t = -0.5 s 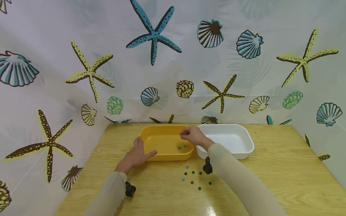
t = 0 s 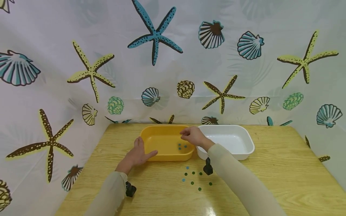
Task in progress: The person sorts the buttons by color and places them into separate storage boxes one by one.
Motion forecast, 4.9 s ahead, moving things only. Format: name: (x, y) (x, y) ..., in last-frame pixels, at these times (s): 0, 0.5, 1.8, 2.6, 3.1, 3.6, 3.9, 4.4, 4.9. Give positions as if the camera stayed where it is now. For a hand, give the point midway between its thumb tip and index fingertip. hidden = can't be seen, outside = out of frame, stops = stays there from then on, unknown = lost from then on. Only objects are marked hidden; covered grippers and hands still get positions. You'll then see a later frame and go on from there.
light blue button: (188, 167) (188, 167) (188, 167) (187, 168) (187, 168) (187, 169) (187, 168) (191, 165) (191, 161)
right hand: (171, 133) (175, 137) (179, 161) (177, 162) (178, 163) (178, 164) (178, 162) (180, 160) (180, 155)

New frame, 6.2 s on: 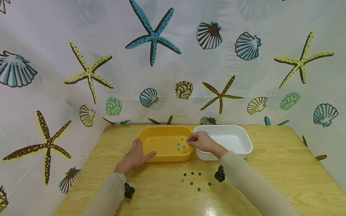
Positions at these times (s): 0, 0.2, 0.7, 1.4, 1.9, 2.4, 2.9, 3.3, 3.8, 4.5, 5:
right hand: (177, 139) (177, 138) (176, 135) (176, 133) (176, 133) (177, 134) (176, 143) (175, 161) (173, 170) stops

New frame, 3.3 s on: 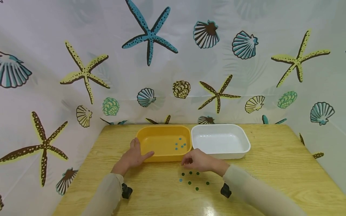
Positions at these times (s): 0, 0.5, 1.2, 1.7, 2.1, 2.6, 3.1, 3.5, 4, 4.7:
light blue button: (181, 181) (181, 181) (180, 180) (180, 180) (180, 179) (181, 174) (185, 167) (184, 158) (181, 151) (176, 144)
right hand: (173, 160) (171, 170) (170, 172) (170, 172) (171, 172) (172, 168) (175, 161) (174, 153) (171, 146) (166, 139)

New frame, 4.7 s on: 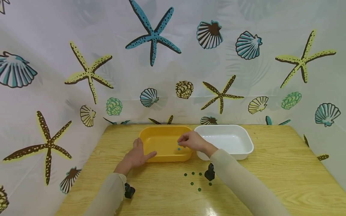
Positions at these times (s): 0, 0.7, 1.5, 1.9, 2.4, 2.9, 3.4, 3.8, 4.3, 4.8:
left hand: (142, 141) (142, 141) (142, 141) (142, 141) (142, 141) (142, 140) (142, 138) (152, 137) (171, 149) (177, 164)
right hand: (169, 140) (166, 137) (166, 135) (169, 134) (179, 135) (192, 136) (207, 136) (219, 136) (228, 136) (228, 139)

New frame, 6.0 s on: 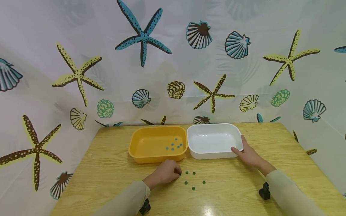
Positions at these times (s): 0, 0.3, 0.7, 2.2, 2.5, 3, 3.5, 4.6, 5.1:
dark green button: (179, 174) (179, 174) (179, 174) (194, 139) (194, 137) (193, 137) (193, 136) hidden (192, 144)
left hand: (171, 168) (171, 168) (170, 168) (183, 137) (184, 135) (183, 134) (183, 133) (183, 146) (180, 162)

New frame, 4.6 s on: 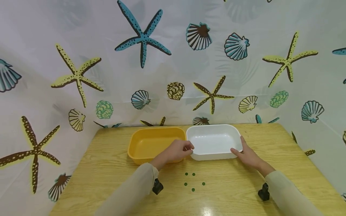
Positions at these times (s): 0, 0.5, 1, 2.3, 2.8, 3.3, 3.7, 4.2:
dark green button: (187, 174) (187, 174) (187, 174) (186, 175) (186, 175) (189, 168) (192, 160) (195, 145)
left hand: (182, 147) (180, 164) (177, 168) (176, 169) (175, 168) (179, 163) (182, 157) (184, 143)

